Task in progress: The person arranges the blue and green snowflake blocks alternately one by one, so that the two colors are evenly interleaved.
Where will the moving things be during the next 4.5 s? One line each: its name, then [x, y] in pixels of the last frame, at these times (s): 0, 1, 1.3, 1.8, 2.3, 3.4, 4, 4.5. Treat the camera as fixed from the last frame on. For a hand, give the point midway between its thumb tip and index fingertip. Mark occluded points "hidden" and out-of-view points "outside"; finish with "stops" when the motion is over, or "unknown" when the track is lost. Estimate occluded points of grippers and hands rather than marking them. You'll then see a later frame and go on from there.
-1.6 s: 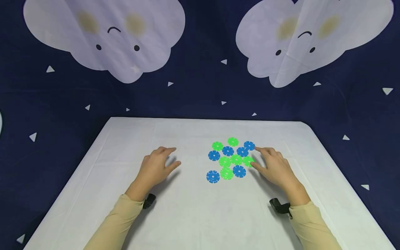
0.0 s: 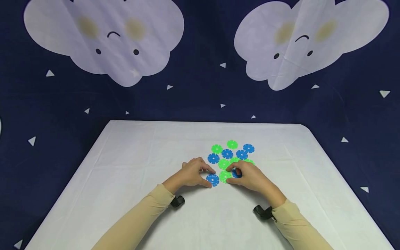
blue snowflake block: [212, 180] [211, 180] [210, 179] [205, 176] [205, 178] [148, 142] [139, 144] [140, 144]
left hand: [214, 181] [214, 183] [212, 182] [209, 180] [209, 182] [152, 144] [142, 145] [141, 144]

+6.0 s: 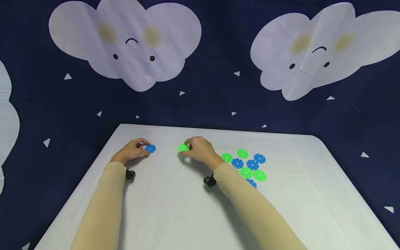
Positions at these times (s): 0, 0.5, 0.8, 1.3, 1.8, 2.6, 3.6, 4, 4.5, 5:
green snowflake block: [183, 149] [177, 148] [173, 148] [166, 150] stops
right hand: [182, 149] [176, 149] [172, 149] [166, 152] [164, 152] [164, 151] [168, 151] [181, 155] [207, 157] [218, 164]

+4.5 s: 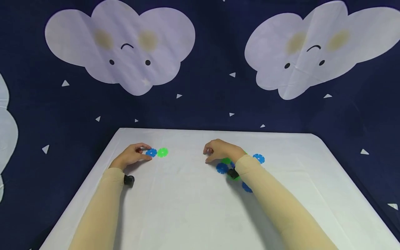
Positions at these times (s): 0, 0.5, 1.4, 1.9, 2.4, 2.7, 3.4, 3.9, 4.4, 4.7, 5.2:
blue snowflake block: [222, 168] [222, 168] [222, 168] [221, 168] [221, 166] [222, 166] [223, 167] [215, 164] [197, 154] [187, 149] [176, 151]
left hand: [151, 154] [157, 151] [164, 152] stops
right hand: [206, 159] [217, 165] [220, 170] [220, 170] [220, 170] [219, 169] [222, 169] [215, 165] [196, 155] [187, 151] [176, 153]

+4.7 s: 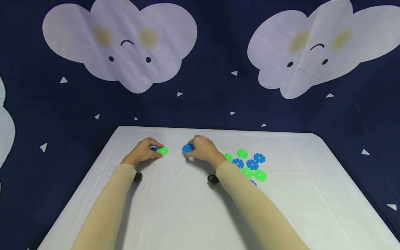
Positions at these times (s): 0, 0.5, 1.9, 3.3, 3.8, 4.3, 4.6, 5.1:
blue snowflake block: [188, 149] [176, 150] stops
left hand: [163, 151] [163, 151] [163, 151] [163, 151] [164, 151] [168, 150] [173, 151] [177, 152]
right hand: [187, 150] [176, 152] [174, 152] [173, 152] [181, 152] [202, 154] [213, 157] [223, 161]

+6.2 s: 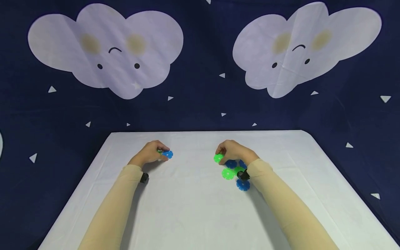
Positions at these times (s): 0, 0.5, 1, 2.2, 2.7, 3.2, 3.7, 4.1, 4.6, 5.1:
green snowflake block: [219, 158] [218, 158] [218, 157] [217, 157] [212, 153] [198, 151] [185, 153] [181, 154] stops
right hand: [218, 161] [218, 160] [218, 160] [217, 159] [211, 155] [198, 152] [185, 155] [180, 156] stops

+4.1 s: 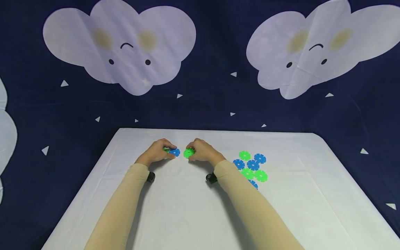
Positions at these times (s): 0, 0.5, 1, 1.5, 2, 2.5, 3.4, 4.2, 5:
left hand: [176, 152] [177, 153] [176, 153] [177, 153] [177, 152] [181, 152] [186, 154] stops
right hand: [188, 155] [186, 154] [185, 154] [184, 154] [186, 153] [211, 155] [240, 166] stops

